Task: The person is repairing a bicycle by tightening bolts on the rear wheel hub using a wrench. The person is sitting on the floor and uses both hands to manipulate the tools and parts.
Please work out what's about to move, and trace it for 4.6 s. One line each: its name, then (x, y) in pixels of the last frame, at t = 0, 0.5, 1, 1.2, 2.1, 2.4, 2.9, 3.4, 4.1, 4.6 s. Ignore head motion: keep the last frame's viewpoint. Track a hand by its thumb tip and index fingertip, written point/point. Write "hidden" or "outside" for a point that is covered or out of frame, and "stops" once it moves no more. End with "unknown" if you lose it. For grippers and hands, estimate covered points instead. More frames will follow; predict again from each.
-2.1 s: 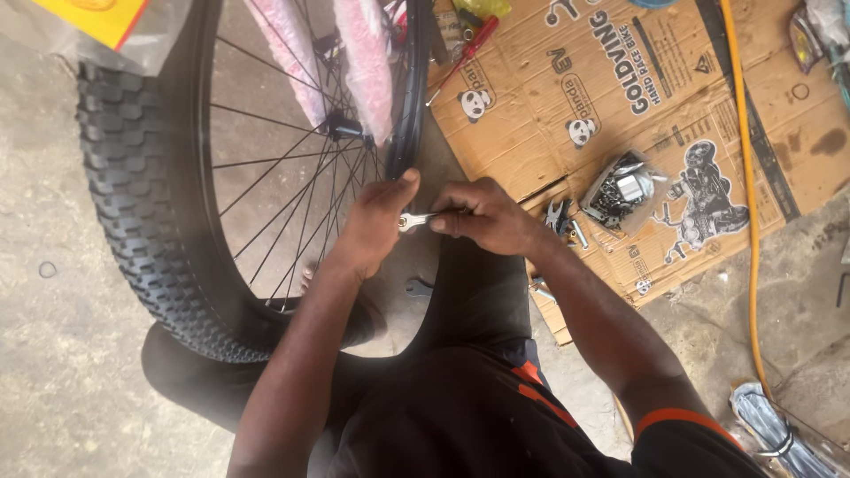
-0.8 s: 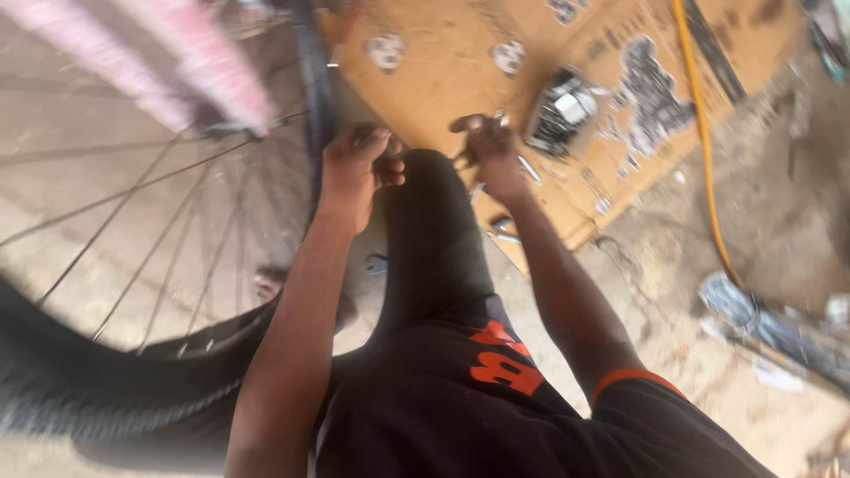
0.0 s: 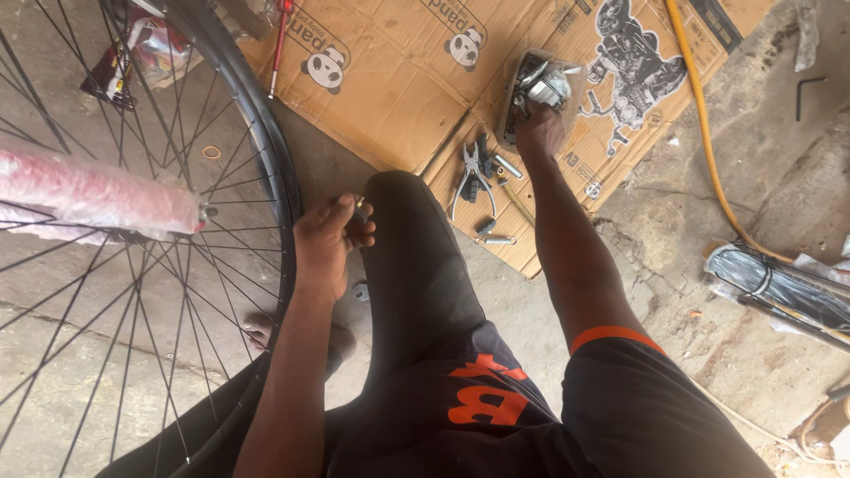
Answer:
small silver wrench: hidden hidden hidden hidden hidden hidden hidden (446, 183) (314, 254) (312, 220)
black brake pad with bolt: (361, 211) (335, 212) (378, 193) (367, 199) (365, 197) (341, 209) (321, 221) (151, 266) outside outside
left hand: (348, 197)/(358, 202) (323, 206)/(329, 204) (370, 193)/(373, 188) (361, 197)/(365, 191) (354, 195)/(358, 187) (329, 204)/(336, 199) (307, 223)/(310, 210) (153, 286)/(131, 250) outside outside
right hand: (512, 102)/(522, 96) (557, 102)/(559, 106) (510, 115)/(514, 100) (534, 105)/(538, 96) (498, 116)/(506, 117) (496, 118)/(504, 111) (520, 113)/(524, 106) (429, 209)/(414, 191) (288, 278)/(265, 272) (270, 247)/(252, 228)

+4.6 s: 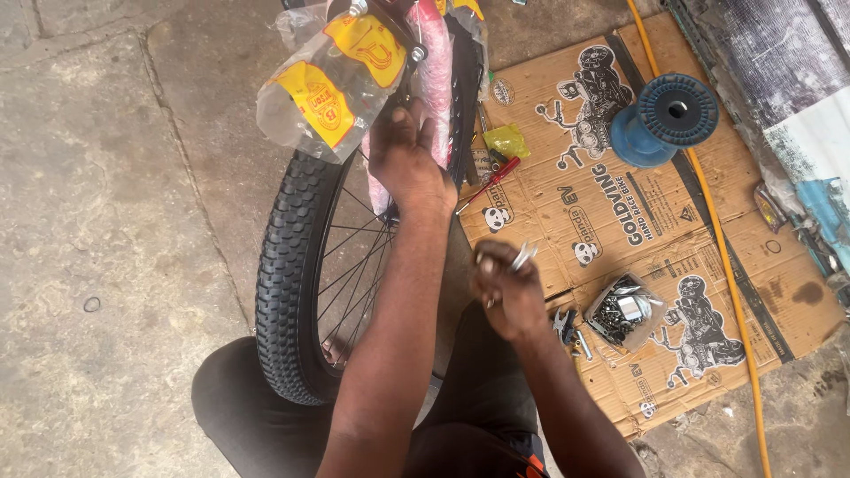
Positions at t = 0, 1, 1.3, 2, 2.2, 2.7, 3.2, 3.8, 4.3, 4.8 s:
small silver wrench: (519, 262) (442, 122) (435, 122) (438, 127) (430, 127) (438, 115) (434, 113) (447, 116) (441, 118) (434, 119)
left hand: (399, 113)/(393, 97) (404, 114)/(403, 99) (391, 110)/(399, 93) (391, 114)/(393, 103) (395, 112)/(391, 101) (384, 108)/(392, 88) (373, 111)/(387, 92) (379, 107)/(385, 94) (386, 109)/(386, 105) (384, 118)/(395, 99)
right hand: (486, 264)/(482, 250) (420, 105)/(416, 87) (423, 110)/(414, 86) (419, 116)/(411, 83) (416, 112)/(410, 92) (421, 104)/(410, 80) (417, 107)/(414, 95) (417, 106)/(415, 87) (418, 100)/(419, 94) (414, 101)/(419, 86)

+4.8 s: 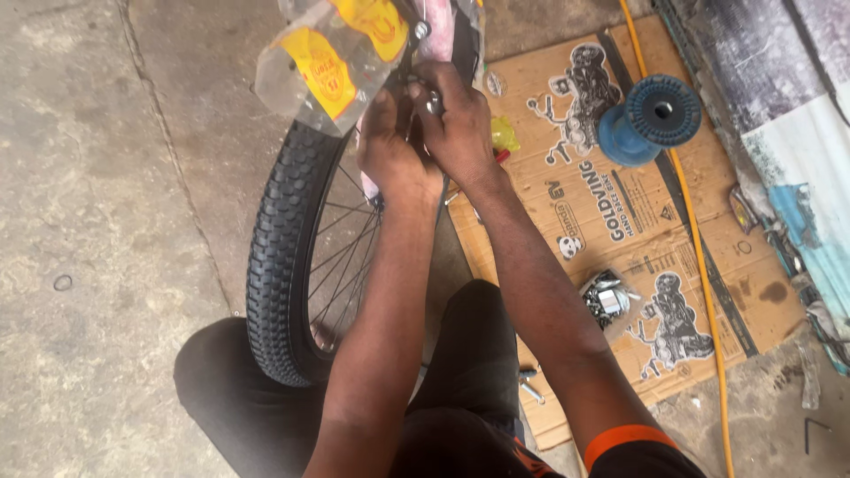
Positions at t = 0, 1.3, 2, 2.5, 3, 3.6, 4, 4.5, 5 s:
small silver wrench: (433, 102) (425, 102) (494, 207) (467, 119) (450, 80) (434, 100) (453, 125) (448, 137) (457, 100)
left hand: (381, 100)/(393, 82) (382, 92)/(406, 64) (382, 96)/(401, 71) (381, 100)/(408, 77) (381, 97)/(411, 77) (384, 97)/(401, 73) (374, 104)/(406, 90) (383, 96)/(420, 85) (379, 94)/(411, 87)
right hand: (414, 83)/(419, 68) (413, 86)/(421, 73) (496, 187)/(491, 180) (468, 132)/(458, 119) (453, 86)/(464, 79) (442, 104)/(450, 99) (449, 141)/(445, 132) (456, 139)/(453, 133) (467, 109)/(457, 98)

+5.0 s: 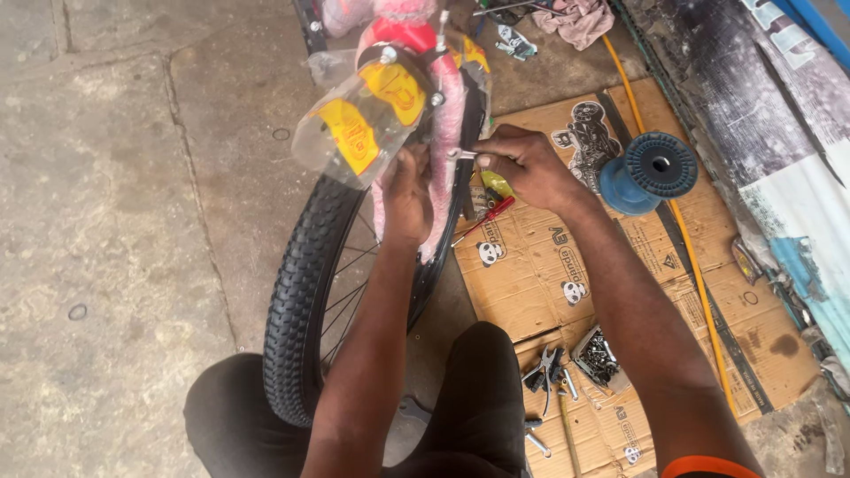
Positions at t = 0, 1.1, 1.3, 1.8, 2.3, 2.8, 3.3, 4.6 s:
small silver wrench: (469, 155) (459, 127) (456, 126) (457, 124) (446, 145) (445, 142) (438, 154) (463, 164)
left hand: (397, 149)/(426, 144) (402, 138)/(409, 126) (403, 142)/(408, 130) (404, 139)/(413, 134) (400, 138)/(411, 132) (401, 126)/(417, 114) (403, 138)/(412, 136) (434, 156)/(437, 144)
right hand: (477, 164)/(468, 154) (463, 123)/(468, 117) (456, 121)/(465, 115) (461, 111)/(468, 115) (461, 137)/(468, 151) (457, 142)/(458, 146) (447, 158)/(451, 166) (476, 166)/(477, 170)

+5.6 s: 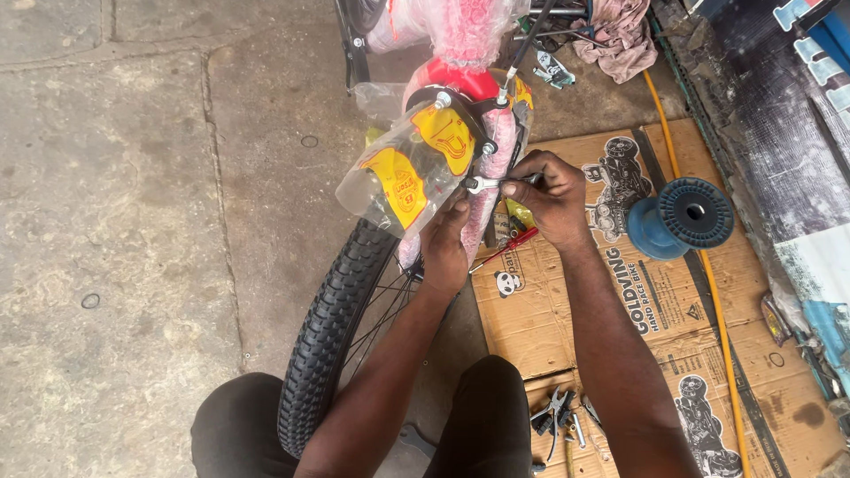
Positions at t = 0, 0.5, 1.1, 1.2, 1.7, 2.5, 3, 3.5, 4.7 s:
small silver wrench: (498, 183) (496, 182) (477, 207) (490, 205) (492, 204) (490, 190) (498, 180) (498, 188) (494, 252)
left hand: (459, 202)/(471, 180) (445, 189)/(458, 174) (453, 208)/(473, 199) (453, 204)/(484, 193) (476, 205)/(477, 176) (462, 186)/(471, 179) (462, 187)/(466, 173) (445, 190)/(465, 179) (444, 188)/(465, 173)
right hand: (503, 186)/(514, 178) (502, 188)/(509, 179) (489, 209)/(493, 208) (497, 214)/(499, 212) (504, 210)/(502, 213) (494, 202)/(502, 196) (497, 188)/(508, 182) (507, 196)/(511, 189) (520, 232)/(498, 236)

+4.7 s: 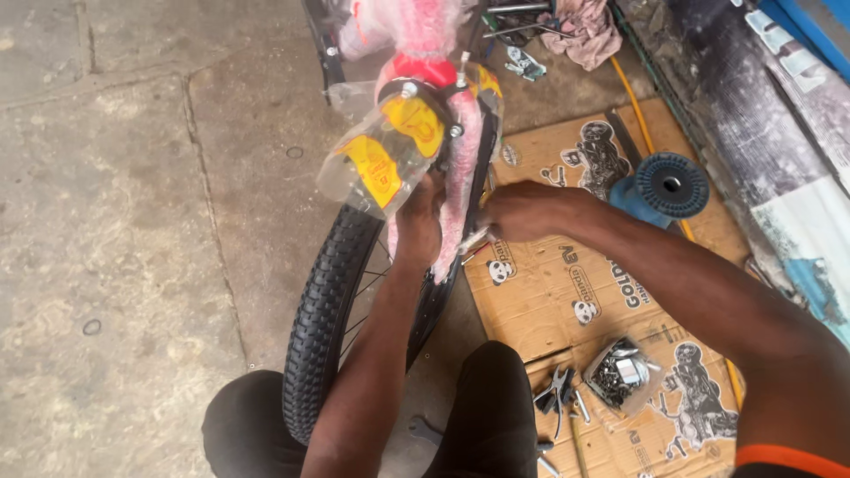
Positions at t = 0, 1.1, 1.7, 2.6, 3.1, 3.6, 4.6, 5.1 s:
small silver wrench: (477, 236) (473, 223) (490, 195) (469, 158) (470, 156) (466, 164) (483, 159) (470, 153)
left hand: (422, 178)/(441, 164) (421, 182)/(441, 176) (423, 183)/(453, 176) (432, 178)/(438, 165) (434, 189)/(436, 171) (439, 184)/(446, 167) (447, 175)/(456, 178) (419, 172)/(436, 162)
right hand: (499, 214)/(479, 221) (491, 215)/(478, 211) (502, 199)/(498, 206) (476, 162)/(482, 153) (478, 161)/(490, 149) (475, 154)/(483, 158) (486, 169)/(494, 156) (475, 160)/(485, 142)

